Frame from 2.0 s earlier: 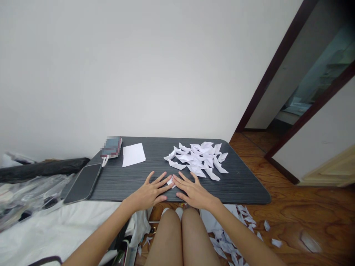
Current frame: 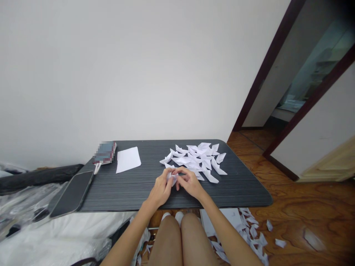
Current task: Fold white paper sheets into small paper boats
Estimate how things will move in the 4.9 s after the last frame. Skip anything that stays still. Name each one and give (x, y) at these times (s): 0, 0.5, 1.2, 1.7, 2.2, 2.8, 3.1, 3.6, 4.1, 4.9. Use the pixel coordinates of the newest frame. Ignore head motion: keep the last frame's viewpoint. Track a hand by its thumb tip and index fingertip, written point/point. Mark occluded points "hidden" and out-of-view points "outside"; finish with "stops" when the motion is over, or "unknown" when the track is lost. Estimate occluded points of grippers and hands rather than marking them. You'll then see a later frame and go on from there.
left hand: (172, 177)/(173, 171) (171, 178)/(176, 172) (170, 187)/(173, 180) (170, 182)/(173, 179) (171, 182)/(174, 181) (173, 180)/(174, 177) (172, 180)/(173, 178) (172, 182)/(174, 179) (172, 182)/(174, 181) (173, 182)/(176, 183)
right hand: (176, 176)/(175, 175) (180, 178)/(174, 179) (180, 179)/(175, 182) (178, 180)/(174, 181) (177, 181)/(176, 182) (177, 179)/(175, 175) (178, 180)/(178, 174) (180, 179)/(175, 177) (182, 179)/(178, 182) (175, 184)/(175, 187)

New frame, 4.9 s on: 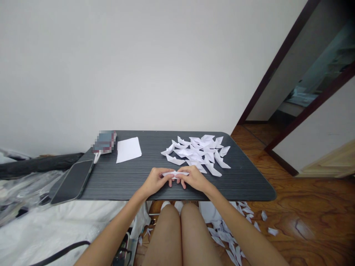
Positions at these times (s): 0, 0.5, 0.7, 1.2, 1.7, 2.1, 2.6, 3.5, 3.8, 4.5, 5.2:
small white paper boat: (175, 174) (173, 175) (175, 176) (176, 174) (180, 157) (185, 146) hidden hidden hidden hidden hidden
left hand: (174, 174)/(177, 175) (174, 174)/(176, 165) (177, 174)/(177, 181) (164, 171)/(168, 169) (148, 159)/(153, 157) (139, 157)/(137, 154) (140, 156)/(136, 156) (141, 155)/(135, 158) (134, 152)/(135, 155) (135, 152)/(137, 149) (135, 153)/(136, 148)
right hand: (176, 176)/(176, 179) (179, 172)/(177, 179) (177, 175)/(176, 182) (188, 172)/(182, 178) (188, 160)/(180, 154) (185, 147)/(184, 140) (187, 144)/(184, 140) (160, 153)/(154, 150) (142, 153)/(137, 152) (135, 153)/(135, 148) (135, 151)/(132, 150)

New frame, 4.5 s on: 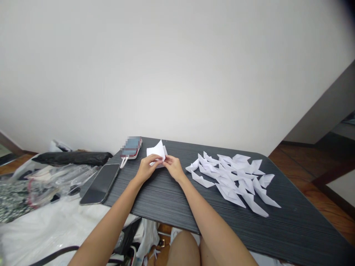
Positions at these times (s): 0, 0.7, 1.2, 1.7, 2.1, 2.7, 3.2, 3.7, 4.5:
white paper sheet: (158, 150) (155, 150) (153, 154) (141, 157) (141, 159) (150, 156) (153, 154) (172, 139) (202, 146)
stack of white paper sheets: (154, 155) (153, 154) (152, 157) (141, 159) (142, 161) (150, 157) (151, 155) (148, 152) (149, 155)
left hand: (162, 161)/(163, 159) (162, 163)/(163, 157) (161, 163)/(163, 160) (159, 165)/(163, 162) (160, 168)/(164, 162) (162, 168)/(163, 160) (157, 160)/(157, 164) (153, 158)/(155, 160) (198, 143)/(198, 147)
right hand: (161, 162)/(161, 157) (163, 161)/(158, 159) (164, 160)/(160, 161) (140, 147)/(135, 139) (138, 142)/(135, 138) (169, 163)/(163, 162) (164, 159)/(161, 156) (177, 149)/(174, 149) (216, 150)/(211, 145)

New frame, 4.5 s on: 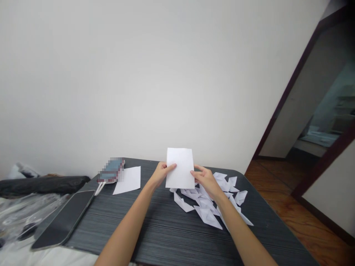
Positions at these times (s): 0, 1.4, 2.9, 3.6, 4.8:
white paper sheet: (180, 168) (185, 193) (183, 195) (187, 193) (189, 190)
left hand: (176, 165)/(177, 169) (182, 175)/(183, 166) (177, 173)/(177, 173) (187, 177)/(186, 176) (184, 175)/(184, 178)
right hand: (191, 171)/(188, 167) (191, 186)/(185, 184) (199, 196)/(191, 200) (193, 178)/(190, 182) (196, 176)/(195, 180)

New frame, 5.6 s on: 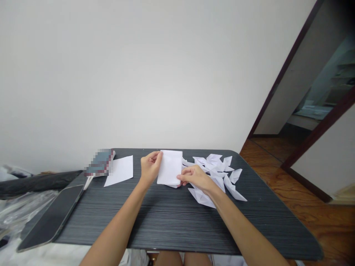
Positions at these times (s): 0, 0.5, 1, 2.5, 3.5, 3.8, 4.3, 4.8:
white paper sheet: (170, 168) (173, 159) (172, 173) (187, 166) (189, 165) (189, 165) (187, 167) (190, 183)
left hand: (163, 153)/(164, 157) (174, 164)/(181, 158) (162, 156)/(164, 158) (178, 159)/(182, 164) (180, 163)/(182, 168) (182, 164)/(182, 170) (181, 167)/(180, 174) (182, 179)/(180, 187)
right hand: (177, 177)/(179, 180) (188, 165)/(185, 167) (187, 168)/(183, 171) (192, 166)/(185, 161) (195, 167)/(196, 170) (196, 167)/(196, 170) (200, 160)/(193, 160) (186, 174)/(183, 173)

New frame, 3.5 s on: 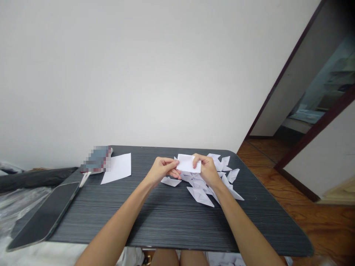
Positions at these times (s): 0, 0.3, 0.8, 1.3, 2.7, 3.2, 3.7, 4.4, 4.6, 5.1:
white paper sheet: (189, 163) (188, 164) (187, 165) (189, 181) (182, 182) (179, 167) (187, 167) (184, 163) (187, 161) (188, 161)
left hand: (180, 162)/(181, 166) (182, 163)/(182, 168) (181, 165)/(179, 173) (181, 177)/(180, 185) (180, 167)/(174, 177) (171, 155)/(173, 166) (177, 165)/(181, 161) (179, 165)/(181, 164) (179, 164)/(181, 163) (180, 164)/(180, 160)
right hand: (195, 166)/(195, 169) (195, 165)/(195, 169) (200, 158)/(193, 159) (186, 172)/(183, 171) (180, 170)/(178, 175) (187, 158)/(186, 163) (189, 158)/(190, 166) (187, 161)/(190, 162) (190, 160)/(194, 163) (189, 159)/(196, 162)

